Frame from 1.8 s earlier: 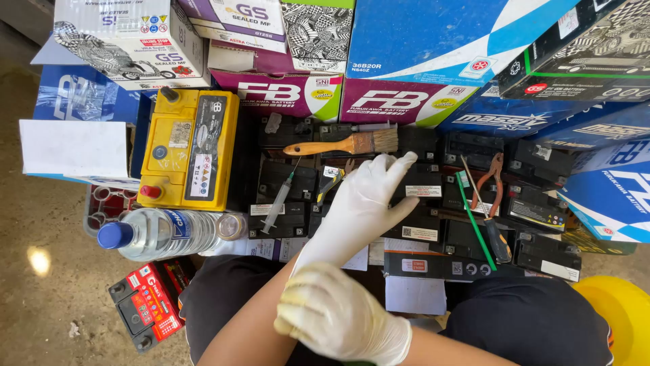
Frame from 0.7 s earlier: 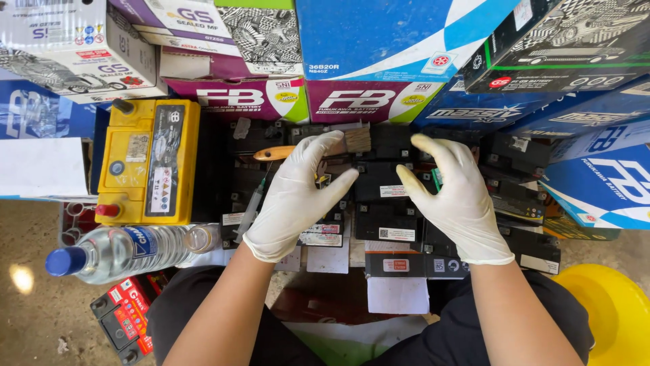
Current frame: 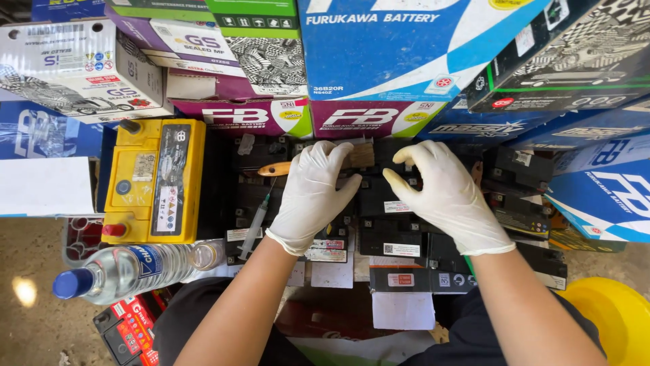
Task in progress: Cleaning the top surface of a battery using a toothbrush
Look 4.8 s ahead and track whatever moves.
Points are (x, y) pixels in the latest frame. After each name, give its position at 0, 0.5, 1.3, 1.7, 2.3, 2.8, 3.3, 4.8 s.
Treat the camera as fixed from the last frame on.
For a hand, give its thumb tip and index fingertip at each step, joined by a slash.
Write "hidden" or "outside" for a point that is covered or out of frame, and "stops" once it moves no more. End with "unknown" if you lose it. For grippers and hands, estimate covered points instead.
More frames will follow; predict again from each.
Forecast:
small black battery: (391, 153) (386, 155) (384, 154) (377, 155) (371, 156) (373, 156) (372, 155) (401, 138)
wooden-handled paintbrush: (305, 164) (305, 164) (315, 162) (302, 163) (291, 161) (300, 156) stops
left hand: (355, 180)/(349, 147) (351, 184)/(342, 143) (342, 168)/(342, 137) (327, 155)/(344, 133) (343, 170)/(344, 137) (356, 188)/(350, 168) (359, 193)/(353, 171) (372, 209)/(372, 193)
right hand: (388, 175)/(395, 157) (378, 179)/(375, 136) (374, 175)/(379, 144) (367, 175)/(374, 144) (363, 176)/(364, 147) (360, 176)/(367, 146) (360, 179)/(367, 147) (396, 166)/(409, 110)

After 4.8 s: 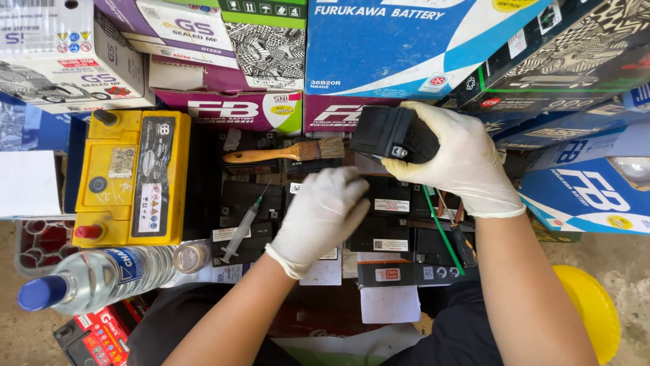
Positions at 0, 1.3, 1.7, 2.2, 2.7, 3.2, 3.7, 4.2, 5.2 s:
small black battery: (394, 135) (389, 199) (390, 194) (391, 196) (393, 195) (393, 196) (392, 196) (391, 196) (386, 195)
green toothbrush: hidden (440, 223) (440, 223) (433, 219) (441, 217) (409, 225) (396, 230) (415, 224) (409, 205)
left hand: (363, 206)/(363, 190) (381, 232)/(375, 161) (387, 229)/(377, 171) (386, 229)/(376, 170) (387, 227)/(376, 168) (388, 224)/(375, 178) (388, 223)/(375, 181) (383, 224)/(374, 179) (384, 224)/(372, 165)
right hand: (389, 163)/(403, 107) (450, 228)/(463, 212) (442, 216)/(455, 208) (428, 235)/(439, 223) (442, 228)/(444, 228) (413, 260)/(415, 221) (405, 263)/(408, 234) (419, 254)/(424, 223) (415, 236)/(414, 201)

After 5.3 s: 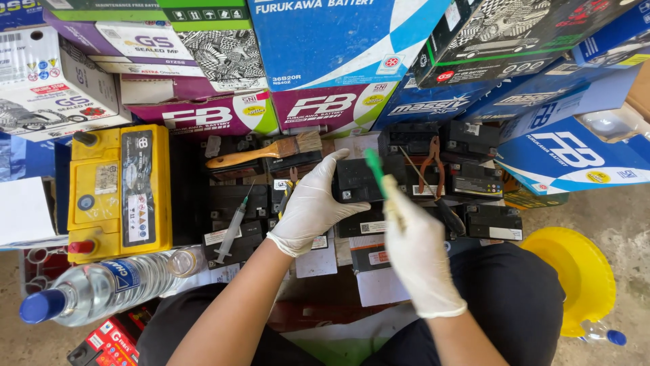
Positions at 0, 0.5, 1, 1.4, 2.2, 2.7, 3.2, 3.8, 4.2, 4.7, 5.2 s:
green toothbrush: (382, 184) (351, 198) (370, 212) (374, 219) (372, 220) (382, 227) (381, 225) (370, 227) (367, 238) (360, 230) (376, 220)
left hand: (368, 207)/(350, 149) (363, 206)/(332, 134) (365, 204)/(336, 138) (366, 206)/(339, 134) (361, 207)/(361, 153) (370, 210)/(362, 160) (372, 209)/(362, 159) (360, 213)/(359, 150) (354, 216)/(354, 145) (358, 217)/(347, 145) (359, 215)/(350, 150)
right hand: (392, 212)/(387, 180) (364, 232)/(358, 198) (381, 241)/(380, 214) (388, 250)/(384, 219) (390, 257)/(379, 223) (402, 269)/(390, 231) (398, 265)/(390, 231) (384, 262)/(377, 230) (382, 270)/(377, 241) (379, 262)/(371, 236) (388, 253)/(384, 228)

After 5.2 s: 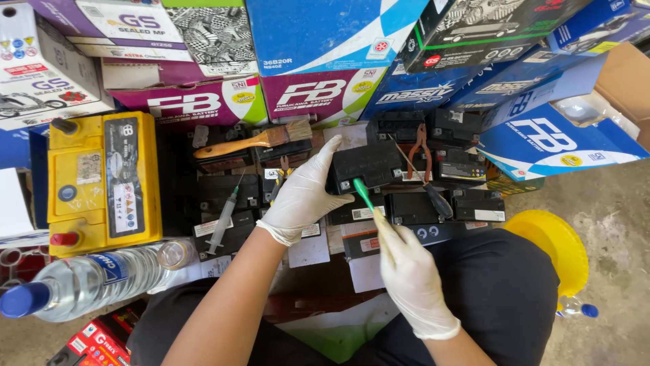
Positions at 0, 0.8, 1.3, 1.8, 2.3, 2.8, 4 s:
green toothbrush: (370, 204) (415, 212) (420, 204) (408, 177) (410, 172) (403, 176) (379, 169)
right hand: (382, 237)/(377, 212) (425, 242)/(424, 213) (424, 229)/(425, 204) (415, 199)/(411, 175) (419, 197)/(412, 174) (418, 203)/(405, 178) (389, 201)/(384, 164)

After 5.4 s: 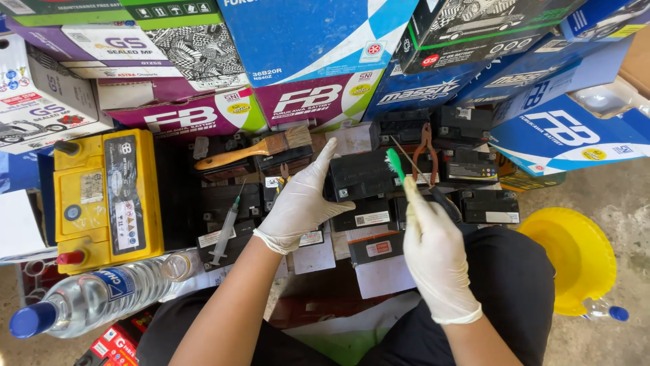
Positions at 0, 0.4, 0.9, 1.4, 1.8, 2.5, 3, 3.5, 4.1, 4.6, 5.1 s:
green toothbrush: (401, 177) (396, 178) (368, 203) (373, 218) (367, 209) (373, 213) (371, 210) (366, 208) (366, 202) (398, 146) (406, 142)
left hand: (351, 209)/(334, 138) (351, 209)/(335, 140) (351, 209)/(336, 140) (350, 210)/(336, 142) (351, 208)/(334, 141) (351, 209)/(335, 140) (350, 210)/(334, 140) (353, 208)/(335, 140) (352, 208)/(336, 142) (358, 211)/(338, 138) (357, 189)/(347, 154)
right hand: (415, 212)/(409, 179) (408, 212)/(403, 175) (386, 242)/(376, 205) (398, 262)/(384, 225) (392, 253)/(375, 215) (403, 256)/(381, 217) (398, 252)/(379, 210) (385, 251)/(373, 211) (378, 232)/(371, 195) (408, 131)/(389, 121) (406, 137)/(385, 127)

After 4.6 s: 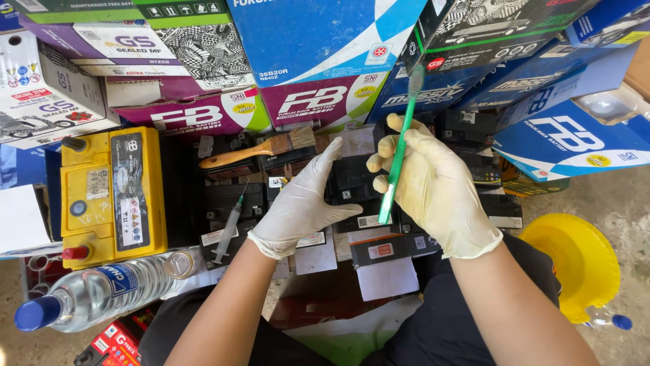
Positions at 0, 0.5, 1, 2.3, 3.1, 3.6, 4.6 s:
green toothbrush: (400, 147) (408, 143) (392, 133) (333, 100) (447, 105) (387, 121) (385, 164)
left hand: (359, 212)/(341, 139) (358, 189)/(349, 154) (362, 187)/(355, 186) (335, 166)/(334, 173) (218, 160)/(313, 115) (194, 155)/(300, 110) (321, 173)/(321, 155)
right hand: (410, 133)/(391, 123) (408, 139)/(388, 129) (391, 145)/(368, 119) (364, 175)/(380, 201) (440, 131)/(425, 117) (405, 147)/(394, 130) (408, 182)/(396, 158)

